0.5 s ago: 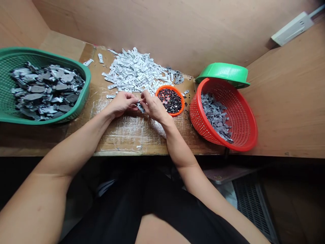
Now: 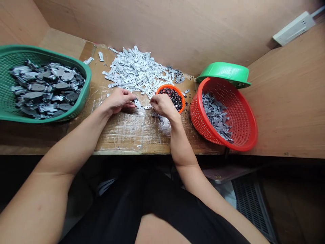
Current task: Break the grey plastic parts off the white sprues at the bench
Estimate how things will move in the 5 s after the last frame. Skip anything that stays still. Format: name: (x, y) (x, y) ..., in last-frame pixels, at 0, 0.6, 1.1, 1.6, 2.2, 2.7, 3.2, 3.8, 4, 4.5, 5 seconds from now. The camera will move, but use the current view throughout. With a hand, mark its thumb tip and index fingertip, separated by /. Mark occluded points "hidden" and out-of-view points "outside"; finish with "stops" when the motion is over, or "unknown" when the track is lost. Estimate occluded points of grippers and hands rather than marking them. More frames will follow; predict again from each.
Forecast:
grey and white plastic plate: (138, 104) (135, 100) (135, 100) (135, 100) (135, 100) (135, 100) (136, 100) (136, 101) (135, 101) (137, 103) (142, 96)
small white strip: (148, 107) (144, 96) (136, 99) (136, 99) (136, 100) (136, 98) hidden hidden hidden hidden hidden
left hand: (137, 99)/(133, 99) (134, 95)/(129, 93) (138, 97)/(132, 95) (137, 98)/(132, 96) (137, 98)/(132, 97) (139, 98)/(133, 97) (137, 98)/(130, 94) (136, 100)/(136, 95) (136, 100)/(136, 95) (141, 103)/(135, 106) (142, 101)/(139, 101)
right hand: (151, 103)/(149, 107) (145, 99)/(145, 101) (137, 100)/(137, 105) (137, 101)/(136, 105) (138, 101)/(136, 105) (136, 100)/(136, 104) (137, 93)/(142, 102) (132, 99)/(138, 105) (132, 101)/(139, 106) (137, 103)/(136, 105) (138, 92)/(143, 96)

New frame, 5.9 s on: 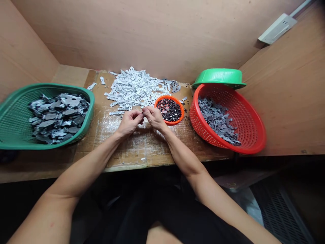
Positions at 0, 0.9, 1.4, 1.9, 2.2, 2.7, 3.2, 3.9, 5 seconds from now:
grey and white plastic plate: (143, 112) (140, 111) (139, 110) (142, 112) (142, 110) (137, 118) (134, 126) (98, 115) hidden
left hand: (148, 115)/(142, 119) (142, 112)/(138, 109) (141, 112)/(140, 111) (147, 116)/(144, 121) (143, 114)/(142, 109) (145, 119)/(137, 118) (137, 128)/(134, 126) (105, 117)/(97, 119) (129, 104)/(125, 102)
right hand: (142, 108)/(147, 117) (137, 114)/(143, 114) (137, 111)/(141, 115) (139, 112)/(148, 119) (141, 107)/(144, 116) (136, 116)/(143, 122) (130, 128)/(138, 130) (154, 103)/(154, 109) (168, 109)/(165, 111)

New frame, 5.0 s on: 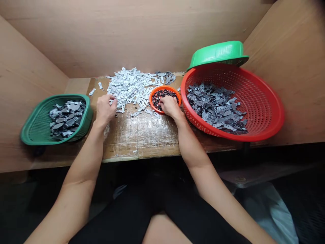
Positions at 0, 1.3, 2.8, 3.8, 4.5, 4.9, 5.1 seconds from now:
left hand: (121, 104)/(118, 102) (127, 104)/(129, 104) (129, 105)/(124, 105) stops
right hand: (161, 103)/(160, 105) (159, 103)/(158, 106) (155, 104)/(155, 106) (140, 105)/(141, 106) (131, 110)/(135, 110) (138, 104)/(140, 106) (158, 99)/(157, 101)

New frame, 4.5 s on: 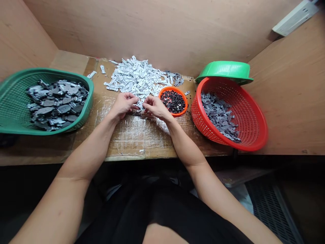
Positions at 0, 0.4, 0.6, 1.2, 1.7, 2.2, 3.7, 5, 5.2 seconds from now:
grey and white plastic plate: (140, 105) (140, 105) (137, 103) (138, 104) (142, 107) (142, 106) (129, 100) (137, 104) (137, 104)
small white strip: hidden hidden hidden hidden hidden hidden (148, 102) (141, 106) (141, 106)
left hand: (140, 101)/(136, 100) (140, 101)/(136, 100) (137, 100)/(133, 99) (139, 101)/(134, 100) (143, 104)/(138, 103) (143, 103)/(138, 103) (129, 97)/(124, 96) (135, 100)/(132, 99) (136, 100)/(132, 99)
right hand: (140, 105)/(145, 105) (148, 100)/(150, 102) (167, 98)/(165, 100) (166, 99)/(165, 100) (148, 103)/(151, 105) (137, 101)/(143, 104) (149, 102)/(146, 105) (136, 98)/(141, 108) (136, 99)/(141, 108)

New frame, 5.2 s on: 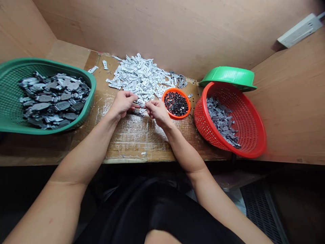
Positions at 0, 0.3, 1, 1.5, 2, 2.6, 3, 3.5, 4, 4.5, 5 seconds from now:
grey and white plastic plate: (141, 104) (141, 104) (140, 102) (142, 104) (145, 106) (146, 104) (148, 105) (146, 106) (149, 100) stops
left hand: (140, 99)/(136, 99) (141, 99)/(135, 98) (141, 98)/(134, 97) (142, 100)/(138, 100) (150, 105)/(144, 106) (149, 101)/(142, 104) (150, 104)/(145, 109) (150, 99)/(145, 107) (154, 104)/(147, 108) (151, 104)/(147, 103) (150, 105)/(148, 101)
right hand: (140, 99)/(145, 109) (139, 100)/(144, 109) (141, 102)/(146, 110) (140, 101)/(146, 108) (140, 106)/(146, 108) (145, 104)/(146, 103) (148, 102)/(148, 105) (149, 102)/(148, 103) (151, 102)/(150, 102) (147, 101)/(150, 104) (147, 100)/(149, 105)

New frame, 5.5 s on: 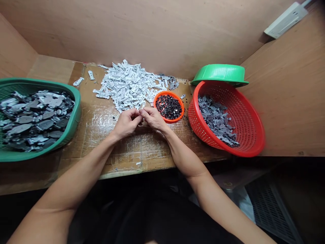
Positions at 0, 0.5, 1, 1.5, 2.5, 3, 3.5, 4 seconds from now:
grey and white plastic plate: (141, 111) (139, 115) (141, 112) (141, 111) (140, 114) (73, 99) hidden hidden
left hand: (146, 116)/(141, 120) (145, 117)/(138, 124) (144, 116)/(137, 124) (142, 115)/(139, 119) (147, 117)/(140, 118) (79, 107)/(79, 101) (138, 116)/(139, 117) (139, 114)/(139, 112)
right hand: (137, 109)/(145, 118) (135, 110)/(145, 119) (136, 111)/(148, 118) (140, 110)/(146, 116) (137, 111)/(147, 118) (163, 104)/(162, 107) (165, 109)/(160, 108) (163, 108)/(160, 109)

